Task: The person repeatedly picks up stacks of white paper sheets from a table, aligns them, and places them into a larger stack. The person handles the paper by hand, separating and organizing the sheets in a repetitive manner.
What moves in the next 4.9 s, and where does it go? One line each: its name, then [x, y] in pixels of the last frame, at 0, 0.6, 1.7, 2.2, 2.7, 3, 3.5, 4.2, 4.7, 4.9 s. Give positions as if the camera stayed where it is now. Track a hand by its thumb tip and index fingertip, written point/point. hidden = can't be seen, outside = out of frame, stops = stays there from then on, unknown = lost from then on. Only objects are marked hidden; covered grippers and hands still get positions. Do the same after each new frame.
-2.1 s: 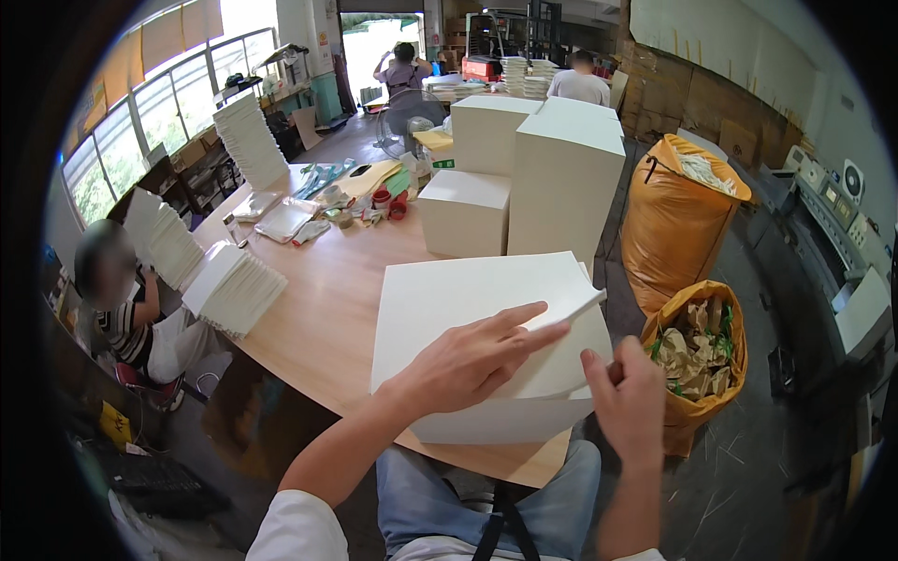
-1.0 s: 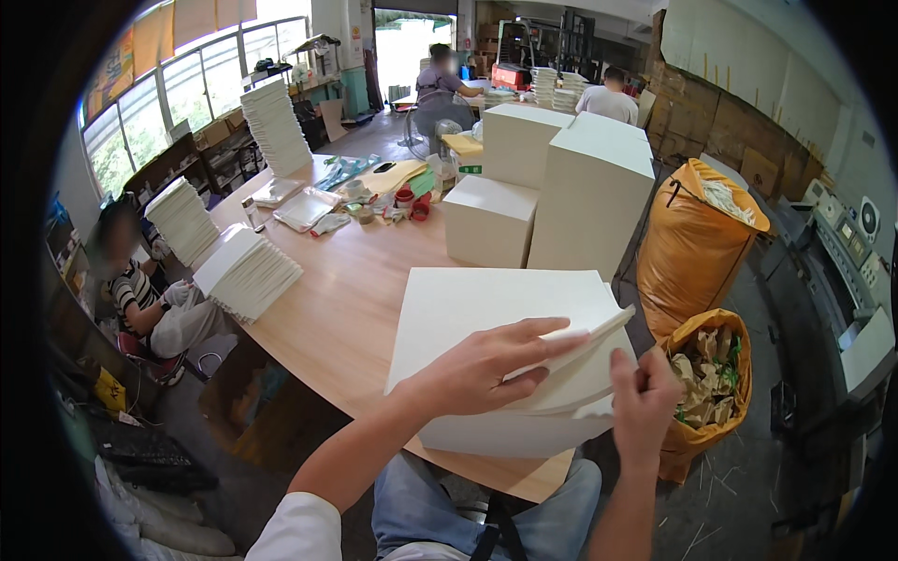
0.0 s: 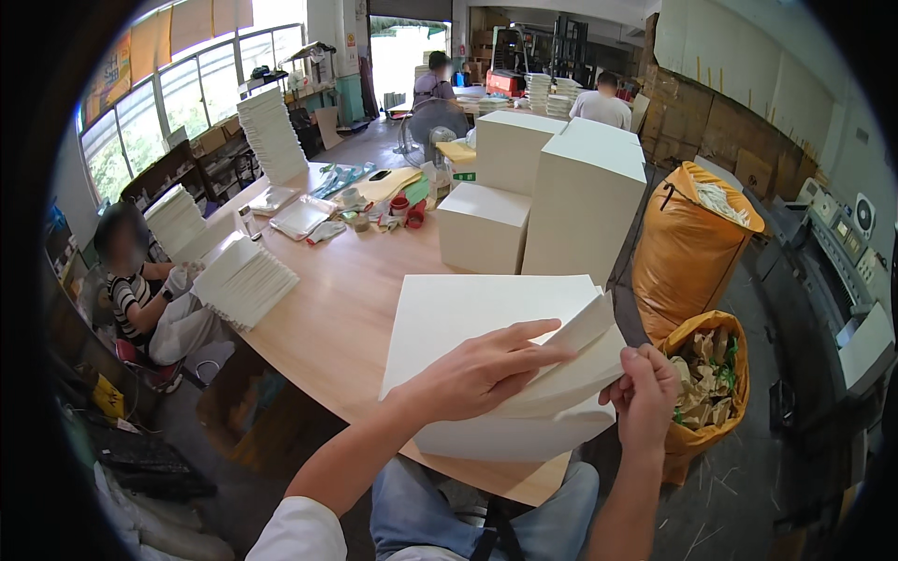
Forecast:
left hand: [542, 392]/[562, 365] [540, 392]/[572, 357] [550, 420]/[591, 397] [560, 400]/[578, 359] [557, 387]/[590, 373] [556, 394]/[566, 379] [552, 415]/[568, 378] [551, 408]/[566, 379] [544, 391]/[577, 369] [549, 408]/[571, 377]
right hand: [624, 348]/[624, 385] [623, 345]/[623, 383] [555, 434]/[559, 403] [598, 417]/[613, 391] [636, 364]/[632, 367] [634, 350]/[631, 370] [627, 356]/[627, 390] [625, 353]/[625, 387] [618, 356]/[614, 391] [626, 356]/[623, 386]

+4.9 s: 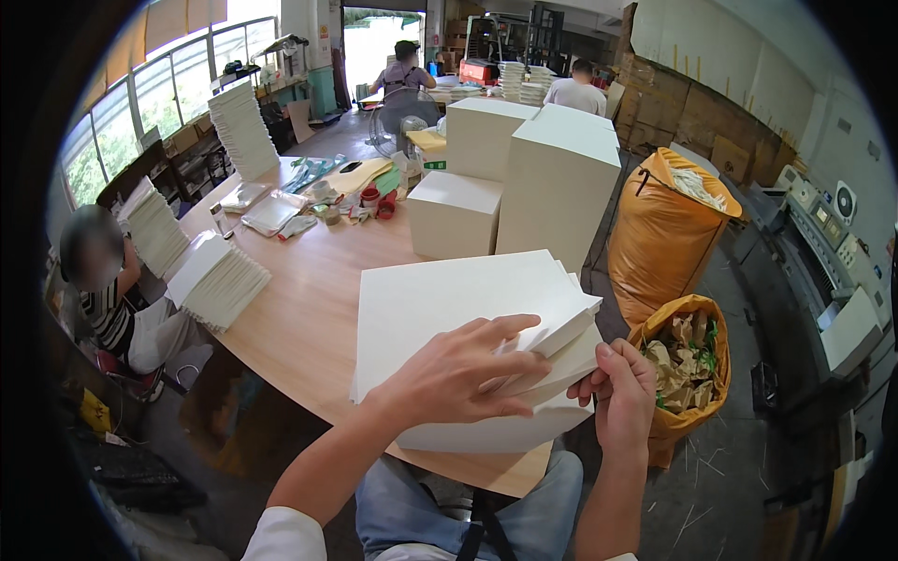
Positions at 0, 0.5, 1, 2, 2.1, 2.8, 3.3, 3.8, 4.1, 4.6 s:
fanned bunch of white paper sheets: [470, 318] [471, 320] [472, 319] [469, 314] [470, 317] [477, 359] [298, 324] [351, 373] [335, 380] [336, 374]
left hand: [524, 399]/[545, 367] [521, 395]/[549, 360] [523, 404]/[545, 367] [377, 389]/[372, 367] [378, 396]/[374, 375] [410, 421]/[422, 412] [278, 396]/[285, 383] [334, 413]/[343, 410] [311, 413]/[314, 419] [390, 383]/[391, 356]
right hand: [603, 343]/[601, 374] [601, 343]/[599, 377] [595, 388]/[601, 394] [513, 432]/[541, 391] [513, 429]/[541, 392] [521, 421]/[547, 383] [520, 415]/[547, 374] [522, 424]/[551, 381] [626, 398]/[625, 370] [616, 381]/[608, 373]

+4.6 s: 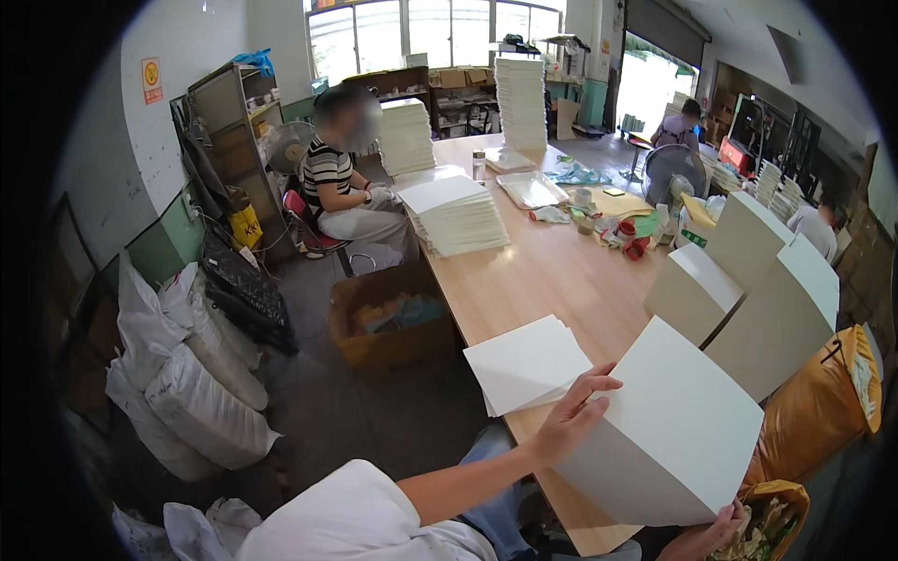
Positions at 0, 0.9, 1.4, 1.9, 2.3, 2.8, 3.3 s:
bunch of white paper sheets: [682, 407] [693, 403] [708, 407] stops
left hand: [604, 404]/[620, 384] [700, 456]/[709, 451] [680, 488]/[716, 456] [691, 476]/[720, 453] [684, 480]/[709, 458] stops
right hand: [732, 512]/[729, 503] [748, 483]/[741, 511] [769, 466]/[754, 496] [759, 461]/[741, 488] [771, 464]/[751, 493] stops

